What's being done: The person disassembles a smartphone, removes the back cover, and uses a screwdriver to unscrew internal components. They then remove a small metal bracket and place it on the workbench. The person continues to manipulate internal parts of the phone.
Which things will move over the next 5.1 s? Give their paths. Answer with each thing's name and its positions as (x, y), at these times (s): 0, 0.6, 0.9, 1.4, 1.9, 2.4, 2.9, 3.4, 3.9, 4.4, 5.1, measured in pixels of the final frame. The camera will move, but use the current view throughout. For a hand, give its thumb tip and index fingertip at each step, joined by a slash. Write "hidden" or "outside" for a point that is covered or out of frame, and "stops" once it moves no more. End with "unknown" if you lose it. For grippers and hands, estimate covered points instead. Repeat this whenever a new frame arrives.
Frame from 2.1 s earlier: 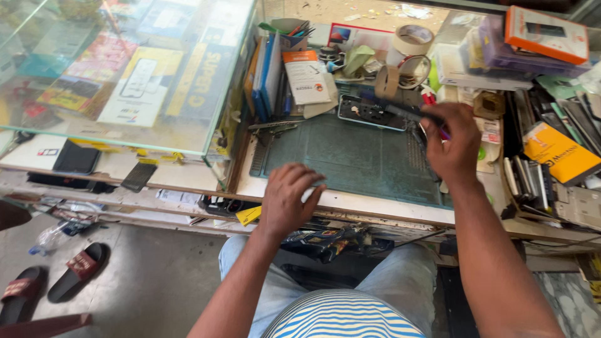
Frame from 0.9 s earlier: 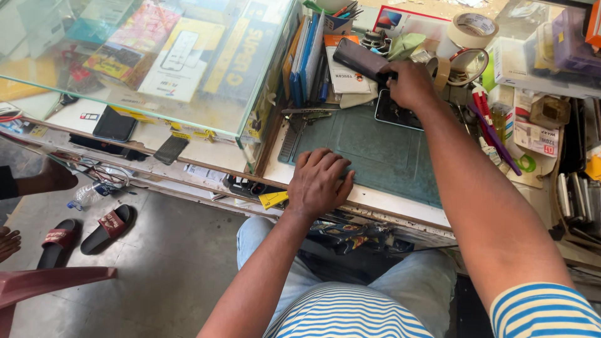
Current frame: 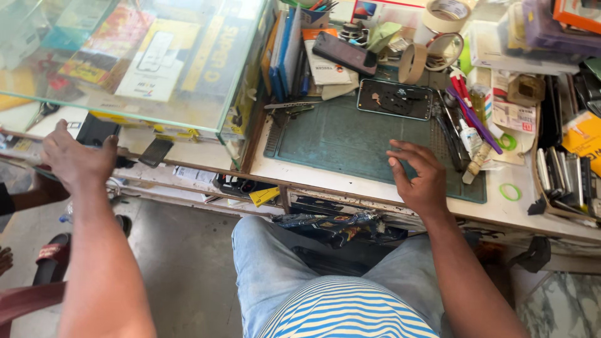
smartphone body with battery: (97, 131) (99, 116) (73, 121) (280, 211) (371, 207) (390, 203) (387, 201) (393, 198) (406, 190) (426, 213) (400, 210)
small SIM card tray: (74, 125) (74, 125) (74, 125) (74, 125) (74, 125) (74, 125) (71, 136) hidden hidden hidden (345, 98)
left hand: (112, 142)/(57, 124) (125, 135)/(73, 117) (93, 154)/(73, 152) (262, 261)/(242, 216) (197, 180)/(192, 178) (68, 117)/(54, 133) (67, 127)/(73, 133) unknown
right hand: (391, 162)/(390, 155) (388, 164)/(388, 157) (389, 166)/(388, 159) (322, 239)/(313, 212) (373, 217)/(368, 208) (391, 214)/(388, 203) (387, 211)/(383, 204) (390, 208)/(387, 199) (401, 201)/(398, 191) (417, 223)/(410, 216) (385, 231)/(385, 221)

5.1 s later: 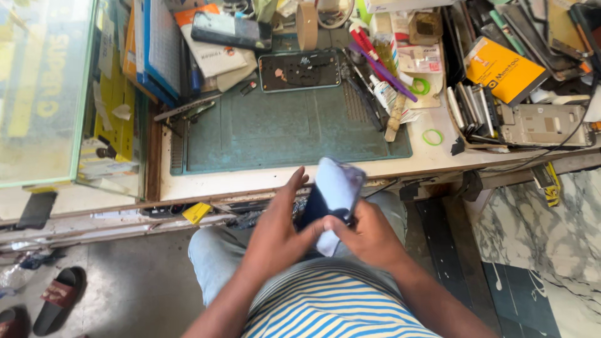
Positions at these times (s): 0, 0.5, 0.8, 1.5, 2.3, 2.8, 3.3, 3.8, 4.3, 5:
smartphone body with battery: (332, 202) (290, 236) (275, 235) (293, 230) (294, 226) (298, 158) (294, 139) (288, 140) (284, 147) (285, 152)
blue phone back cover: hidden hidden (276, 235) (290, 231) (288, 229) (292, 160) (288, 141) (281, 140) (279, 127) (312, 112)
left hand: (328, 225)/(297, 170) (291, 228)/(288, 200) (257, 219)/(291, 196) (280, 193)/(323, 226) (292, 183)/(319, 219) (210, 169)/(306, 173) (281, 157)/(277, 139) (288, 162)/(277, 142) (279, 165)/(275, 142) (275, 175)/(269, 148)
right hand: (328, 223)/(328, 211) (292, 275)/(291, 226) (357, 287)/(345, 228) (319, 221)/(282, 192) (315, 209)/(290, 175) (322, 164)/(316, 147) (316, 152)/(313, 122) (305, 170)/(307, 118) (312, 140)/(308, 121) (351, 95)/(333, 115)

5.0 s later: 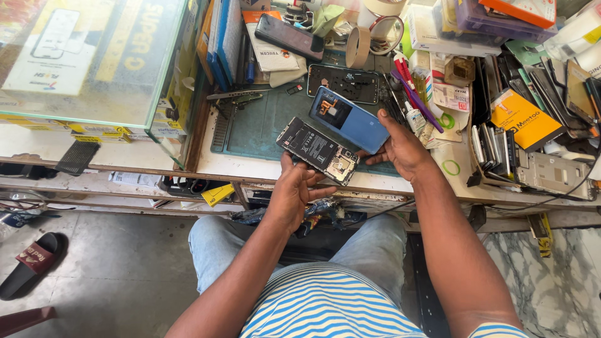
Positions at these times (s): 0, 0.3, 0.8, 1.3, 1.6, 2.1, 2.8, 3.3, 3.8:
smartphone body with battery: (317, 151) (316, 152) (301, 172) (300, 189) (299, 194) (296, 198) (295, 195) (304, 202) (308, 206)
blue phone back cover: (348, 120) (350, 120) (345, 126) (332, 121) (329, 115) (328, 114) stops
small SIM card tray: (295, 89) (295, 89) (295, 89) (295, 89) (295, 89) (294, 87) (318, 102) (337, 113) (334, 108)
left hand: (307, 169)/(302, 145) (313, 169)/(296, 142) (300, 177)/(284, 147) (293, 196)/(288, 161) (293, 199)/(287, 165) (292, 204)/(286, 168) (290, 203)/(285, 167) (299, 207)/(297, 171) (302, 211)/(302, 176)
right hand: (384, 112)/(360, 128) (385, 115)/(360, 131) (366, 122)/(356, 128) (348, 146)/(366, 114) (342, 134)/(355, 104) (302, 82)/(299, 79) (334, 95)/(334, 93) (343, 134)/(346, 116) (341, 129)/(343, 114)

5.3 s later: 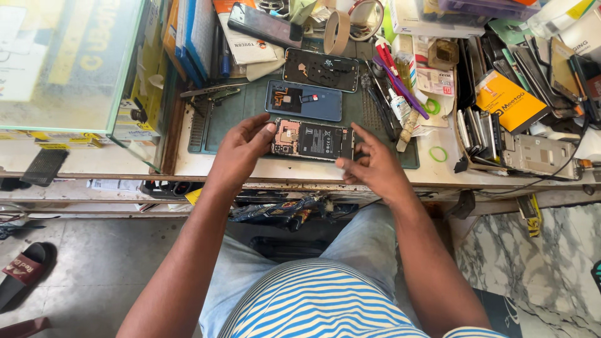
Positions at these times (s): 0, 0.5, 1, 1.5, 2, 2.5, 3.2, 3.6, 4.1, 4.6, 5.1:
left hand: (271, 128)/(268, 117) (287, 132)/(269, 112) (277, 129)/(264, 103) (265, 125)/(264, 122) (255, 133)/(261, 127) (261, 212)/(274, 202) (256, 220)/(260, 211) (239, 118)/(237, 113) (258, 143)/(253, 144) (259, 144)/(254, 146) (255, 152)/(251, 152)
right hand: (340, 162)/(353, 124) (326, 164)/(343, 120) (348, 145)/(355, 117) (410, 80)/(411, 72) (420, 113)/(424, 108) (351, 148)/(357, 149) (350, 150)/(357, 151) (351, 149)/(357, 150) (352, 150)/(359, 152) (353, 154)/(359, 155) (358, 156)/(364, 158)

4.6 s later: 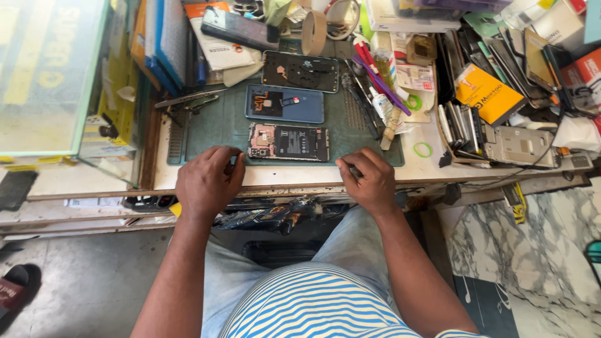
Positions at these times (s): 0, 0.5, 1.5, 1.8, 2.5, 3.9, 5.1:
left hand: (242, 156)/(237, 158) (237, 166)/(233, 165) (246, 175)/(236, 170) outside outside unknown
right hand: (338, 161)/(344, 162) (343, 163)/(350, 164) (340, 168)/(350, 168) (342, 163)/(351, 163) (344, 154)/(351, 156) (347, 155)/(353, 157) (345, 135)/(342, 130)

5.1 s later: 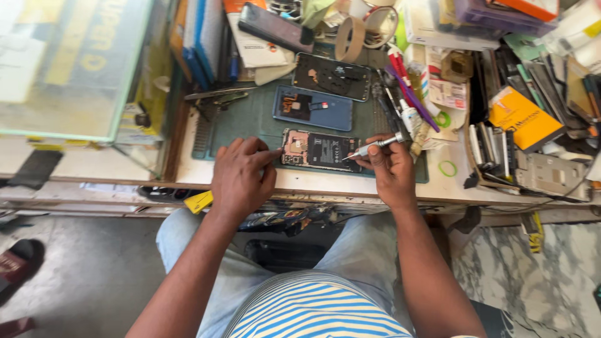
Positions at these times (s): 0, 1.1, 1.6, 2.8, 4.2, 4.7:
silver precision screwdriver: (376, 146) (332, 148) (333, 153) (329, 143) (330, 145) (340, 142)
right hand: (372, 149)/(368, 142) (327, 158)/(340, 129) (322, 161)/(340, 137) (333, 147)/(330, 120) (331, 151)/(333, 122) (336, 151)/(353, 112)

